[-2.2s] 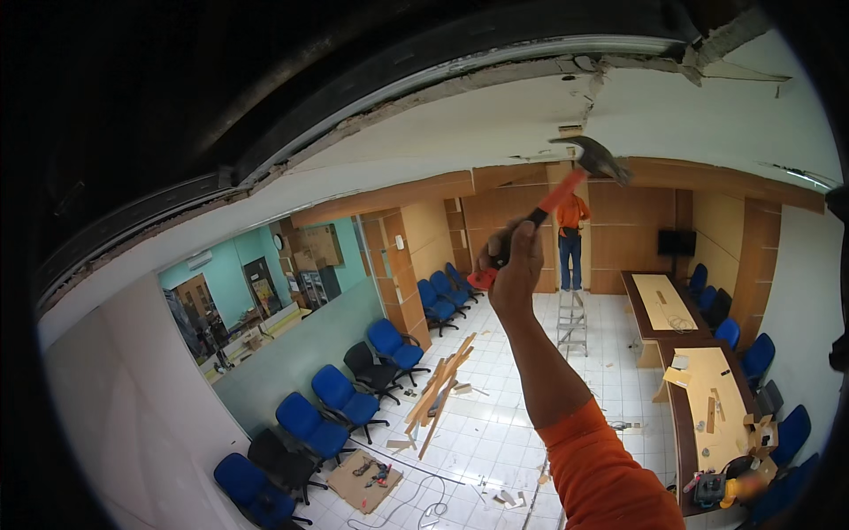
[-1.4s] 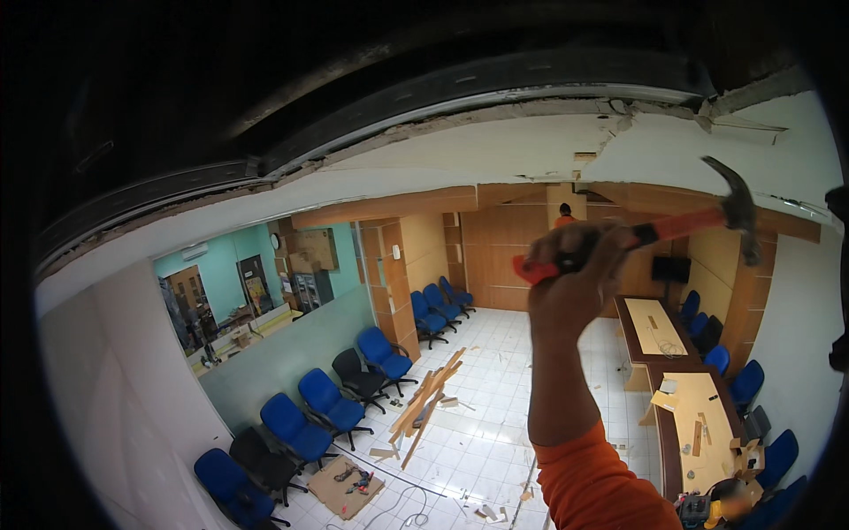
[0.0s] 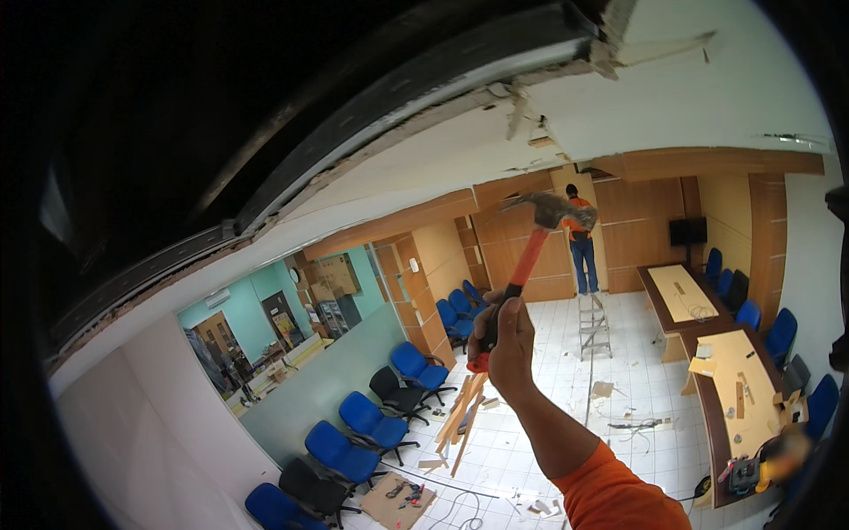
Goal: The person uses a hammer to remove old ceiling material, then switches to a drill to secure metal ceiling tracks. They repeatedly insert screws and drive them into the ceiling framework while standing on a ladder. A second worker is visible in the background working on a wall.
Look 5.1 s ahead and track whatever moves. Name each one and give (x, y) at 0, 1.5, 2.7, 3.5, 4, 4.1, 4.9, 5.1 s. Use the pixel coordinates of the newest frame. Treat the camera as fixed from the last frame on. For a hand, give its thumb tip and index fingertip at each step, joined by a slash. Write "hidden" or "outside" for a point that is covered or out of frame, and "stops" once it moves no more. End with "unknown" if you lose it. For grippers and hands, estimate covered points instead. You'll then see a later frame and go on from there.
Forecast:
red-handled claw hammer: (521, 272) (580, 199) (593, 194) (553, 194) (562, 192) (569, 200) (593, 198) (614, 195)
right hand: (515, 297)/(486, 300) (571, 209)/(539, 209) (564, 200)/(562, 206) (558, 205)/(557, 197) (567, 232)/(570, 236) (568, 225)/(569, 225) (591, 224)/(574, 234) (611, 213)/(577, 212)

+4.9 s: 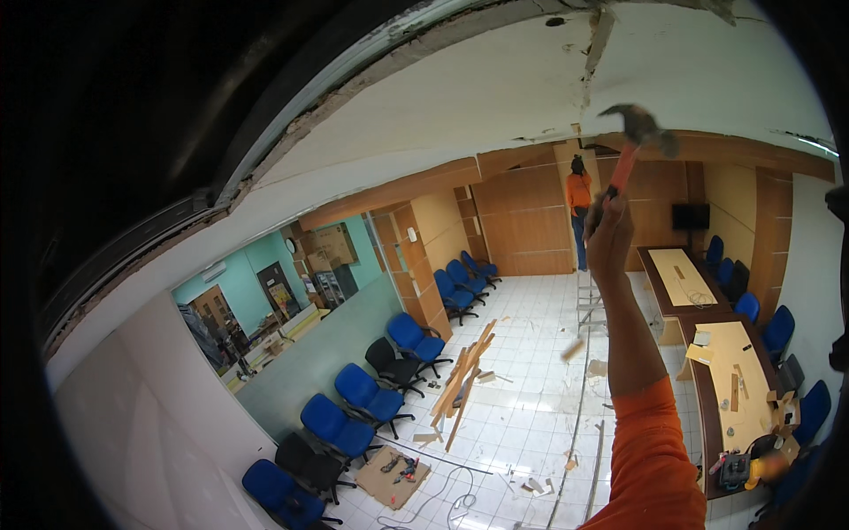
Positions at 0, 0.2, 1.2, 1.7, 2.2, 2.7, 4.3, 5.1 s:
red-handled claw hammer: (620, 172) (646, 171) (581, 161) (577, 172) (593, 175) (565, 184) (570, 169) (485, 415)
right hand: (618, 201)/(595, 209) (642, 190)/(602, 186) (582, 178)/(542, 197) (583, 195)/(542, 210) (586, 191)/(553, 204) (566, 211)/(532, 224) (572, 195)/(564, 211) (477, 426)/(486, 436)

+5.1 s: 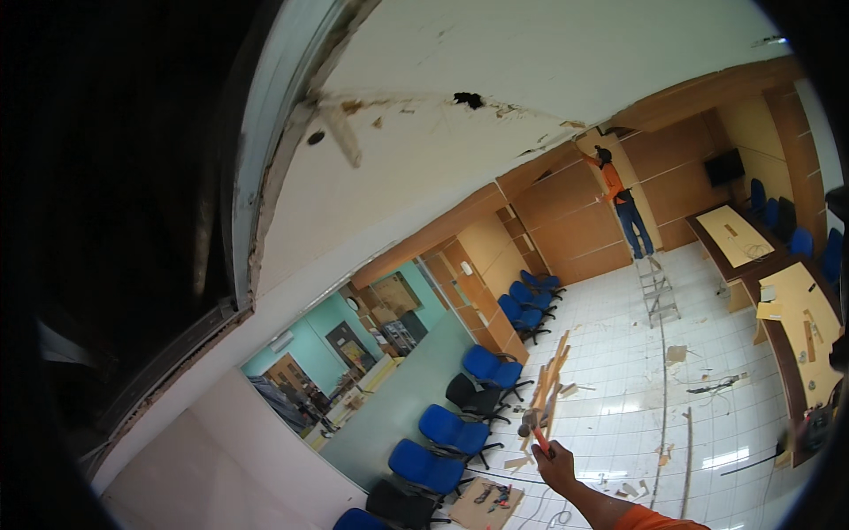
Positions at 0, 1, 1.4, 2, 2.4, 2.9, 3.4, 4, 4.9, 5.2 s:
red-handled claw hammer: (540, 439) (523, 502) (550, 524) outside outside (505, 326) (499, 219) (488, 228) (460, 453) (452, 526)
right hand: (533, 451)/(544, 458) (520, 513)/(530, 520) outside outside outside (508, 325)/(512, 343) (490, 215)/(502, 226) (486, 227)/(493, 239) (474, 463)/(475, 456) outside/(456, 528)

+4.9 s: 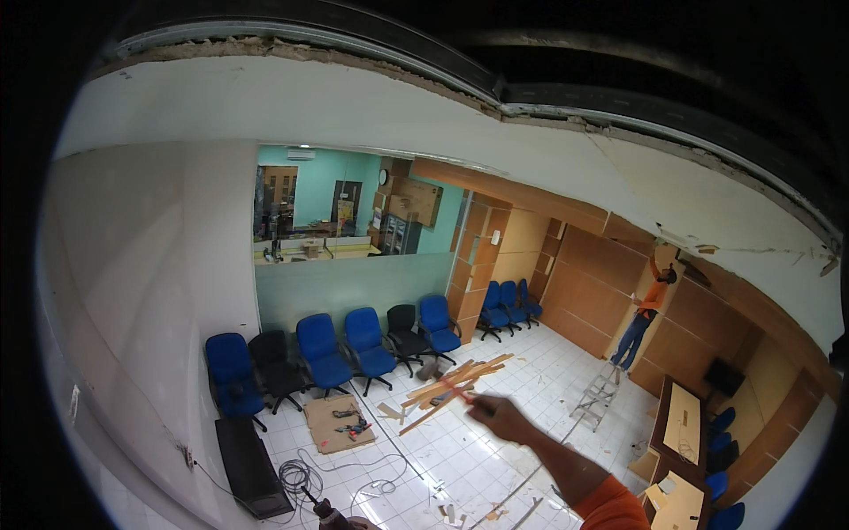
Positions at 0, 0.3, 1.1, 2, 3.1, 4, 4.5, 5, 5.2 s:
red-handled claw hammer: (460, 394) (394, 456) (379, 491) outside outside hidden hidden hidden hidden
dark gray corded drill: (336, 521) (330, 528) outside outside outside outside hidden hidden hidden
left hand: outside/(354, 525) outside/(350, 529) outside/(334, 514) outside/(340, 526) outside outside outside (242, 524)/(241, 518) (208, 494)/(221, 494)
right hand: (469, 412)/(468, 406) (400, 473)/(393, 459) (394, 509)/(388, 498) outside outside outside outside/(271, 522) outside/(280, 517) outside/(290, 517)

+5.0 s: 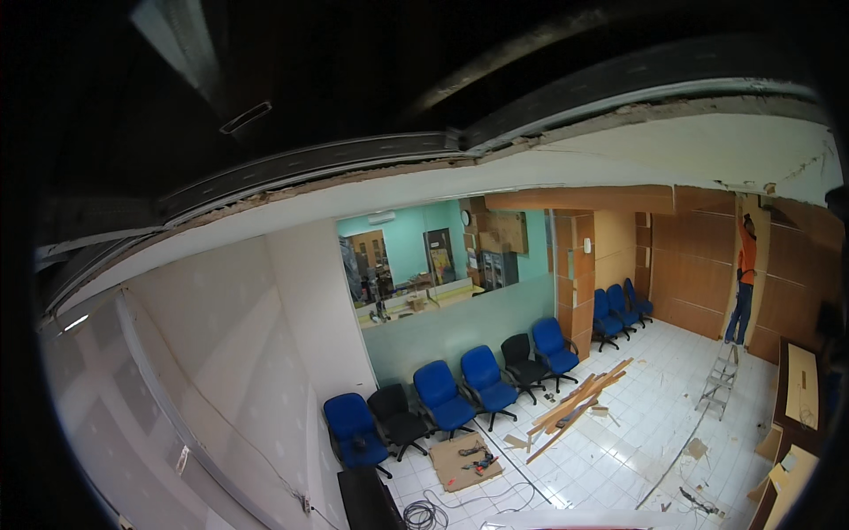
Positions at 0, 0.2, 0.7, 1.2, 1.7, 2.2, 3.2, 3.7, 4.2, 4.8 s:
dark gray corded drill: hidden hidden hidden (433, 477) (441, 466) (451, 470) (464, 459) (513, 442) (481, 474) (479, 471)
left hand: outside outside (354, 515)/(348, 489) outside outside outside outside unknown
right hand: outside outside outside/(407, 523) (434, 509)/(448, 474) (434, 503)/(457, 464) (446, 500)/(470, 460) (447, 498)/(459, 479) (484, 494)/(488, 472) (485, 464)/(476, 446) (482, 463)/(473, 443)

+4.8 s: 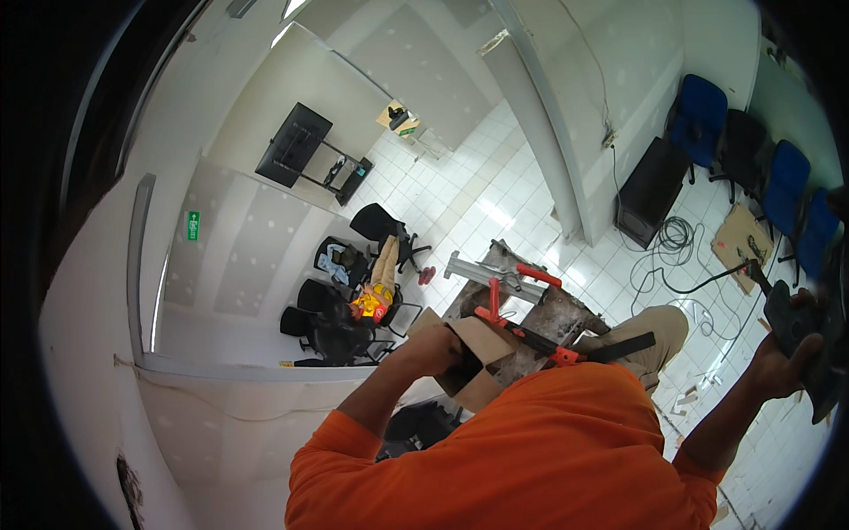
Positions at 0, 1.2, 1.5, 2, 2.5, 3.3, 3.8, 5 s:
dark gray corded drill: (801, 331) (819, 311) (824, 341) hidden hidden hidden hidden hidden
right hand: (816, 337)/(827, 298) (760, 320)/(788, 304) (770, 341)/(814, 335) unknown

